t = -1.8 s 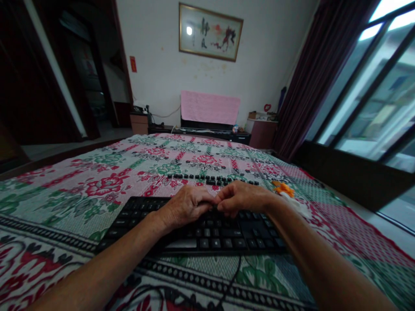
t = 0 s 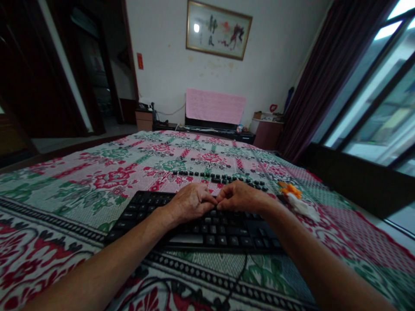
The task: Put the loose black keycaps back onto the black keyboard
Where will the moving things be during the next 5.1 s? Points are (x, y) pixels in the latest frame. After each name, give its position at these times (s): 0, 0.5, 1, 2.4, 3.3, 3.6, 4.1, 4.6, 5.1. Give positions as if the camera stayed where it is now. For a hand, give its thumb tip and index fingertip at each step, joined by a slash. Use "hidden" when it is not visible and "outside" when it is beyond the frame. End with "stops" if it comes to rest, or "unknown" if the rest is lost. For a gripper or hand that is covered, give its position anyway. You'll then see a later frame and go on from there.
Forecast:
black keycap: hidden hidden hidden (213, 180) (237, 199) (234, 201) (233, 204) stops
left hand: (213, 205)/(218, 207) (213, 206)/(218, 208) (213, 204)/(218, 207) (196, 193)/(195, 199) stops
right hand: (222, 208)/(220, 207) (221, 209)/(219, 206) (222, 195)/(220, 200) (218, 182)/(216, 181) (244, 203)/(239, 202) (241, 206)/(235, 204) (239, 209)/(234, 206) stops

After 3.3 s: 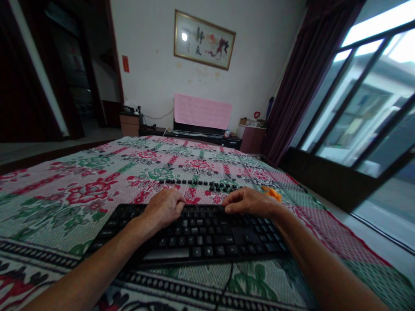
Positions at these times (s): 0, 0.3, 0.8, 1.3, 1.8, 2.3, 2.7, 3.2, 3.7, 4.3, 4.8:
black keyboard: (188, 233) (188, 233) (188, 233) (188, 233) (188, 233) (188, 233) (188, 233) (188, 233) (180, 234) (172, 235) (176, 236)
black keycap: (223, 207) (220, 210) (219, 212) (219, 213) (219, 214) (219, 215) (218, 215) (219, 213) hidden hidden hidden
black keycap: hidden hidden hidden hidden hidden hidden hidden hidden hidden (211, 188) (219, 192)
left hand: (182, 204)/(184, 208) (182, 203)/(184, 208) (183, 203)/(184, 207) (183, 204)/(184, 208) (183, 203)/(184, 207) (183, 204)/(185, 206) (183, 203)/(185, 207) (183, 203)/(184, 207) (175, 199)/(178, 196) (194, 204)/(198, 207) (195, 204)/(198, 207)
right hand: (229, 211)/(224, 210) (227, 214)/(221, 212) (225, 218)/(220, 214) (225, 219)/(221, 215) (224, 218)/(221, 215) (224, 219)/(220, 214) (224, 219)/(219, 214) (225, 213)/(222, 216) (222, 200)/(214, 202) (215, 189)/(212, 188) (225, 194)/(220, 196)

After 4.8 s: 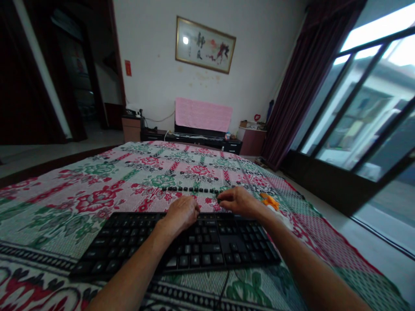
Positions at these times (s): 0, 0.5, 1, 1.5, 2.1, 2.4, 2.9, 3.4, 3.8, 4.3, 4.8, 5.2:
black keycap: (219, 200) (221, 215) (223, 221) (227, 221) (226, 221) (224, 221) (222, 221) (222, 221) (222, 220) (219, 214) (219, 216) (220, 218)
left hand: (196, 212)/(199, 215) (197, 212)/(200, 214) (197, 212)/(200, 215) (197, 213)/(201, 214) (198, 212)/(200, 215) (197, 212)/(200, 215) (197, 212)/(201, 215) (197, 212)/(201, 214) (204, 207)/(206, 209) (216, 215)/(215, 222) (215, 213)/(215, 219) (213, 218)/(220, 220)
right hand: (224, 203)/(220, 205) (228, 215)/(221, 219) (231, 219)/(222, 223) (234, 223)/(228, 220) (235, 222)/(226, 223) (233, 223)/(225, 223) (230, 224)/(224, 223) (230, 225)/(222, 224) (230, 222)/(224, 221) (226, 215)/(221, 213) (228, 217)/(223, 215) (228, 224)/(223, 225)

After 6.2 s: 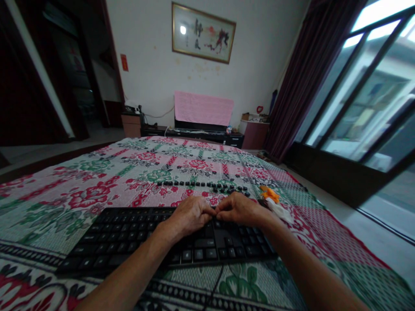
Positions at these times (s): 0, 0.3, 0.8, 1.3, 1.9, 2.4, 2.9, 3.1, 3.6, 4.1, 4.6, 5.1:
black keycap: hidden hidden hidden hidden hidden (216, 189) (214, 190) (214, 191) (226, 211) (222, 213) stops
left hand: (210, 217)/(218, 220) (213, 217)/(219, 219) (213, 217)/(220, 217) (214, 216)/(218, 217) (212, 217)/(217, 217) (202, 201)/(206, 202) (201, 200)/(205, 202) (201, 201)/(205, 202) (204, 202)/(208, 204) (208, 206)/(214, 209) (217, 219)/(224, 217) (216, 219)/(224, 218)
right hand: (222, 216)/(217, 220) (223, 218)/(219, 220) (223, 217)/(220, 220) (223, 218)/(218, 218) (221, 215)/(220, 218) (220, 190)/(217, 189) (218, 192)/(216, 191) (218, 192)/(217, 192) (230, 216)/(228, 213) (228, 218)/(224, 217) (228, 218)/(224, 218) (228, 214)/(227, 219)

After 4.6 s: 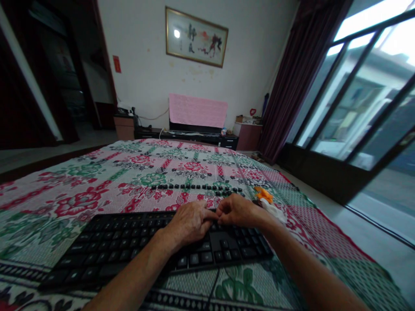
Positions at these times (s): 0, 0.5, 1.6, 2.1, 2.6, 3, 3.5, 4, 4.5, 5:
black keycap: hidden hidden (218, 191) (218, 193) (224, 216) (223, 217) (223, 217) (223, 217) hidden hidden
left hand: (213, 222)/(220, 220) (211, 222)/(219, 220) (204, 211)/(211, 216) stops
right hand: (223, 221)/(219, 220) (224, 217)/(222, 221) (221, 193)/(219, 193) (222, 196)/(220, 197) (230, 220)/(225, 219) (230, 220)/(225, 219) (230, 219)/(224, 218) (229, 218)/(223, 218) (227, 192)/(225, 191) (227, 194)/(225, 195)

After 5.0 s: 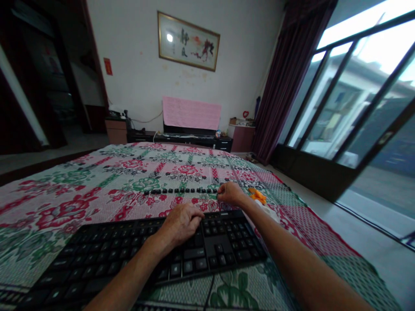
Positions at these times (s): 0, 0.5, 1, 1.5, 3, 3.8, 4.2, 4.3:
black keycap: (218, 197) (227, 219) (226, 220) (225, 221) hidden hidden hidden hidden
black keycap: hidden hidden hidden hidden (224, 194) (231, 219) stops
right hand: (221, 197)/(219, 197) (234, 225)/(227, 220) (231, 224)/(227, 220) (231, 224)/(227, 220) (228, 198)/(225, 197) (239, 222)/(232, 220) stops

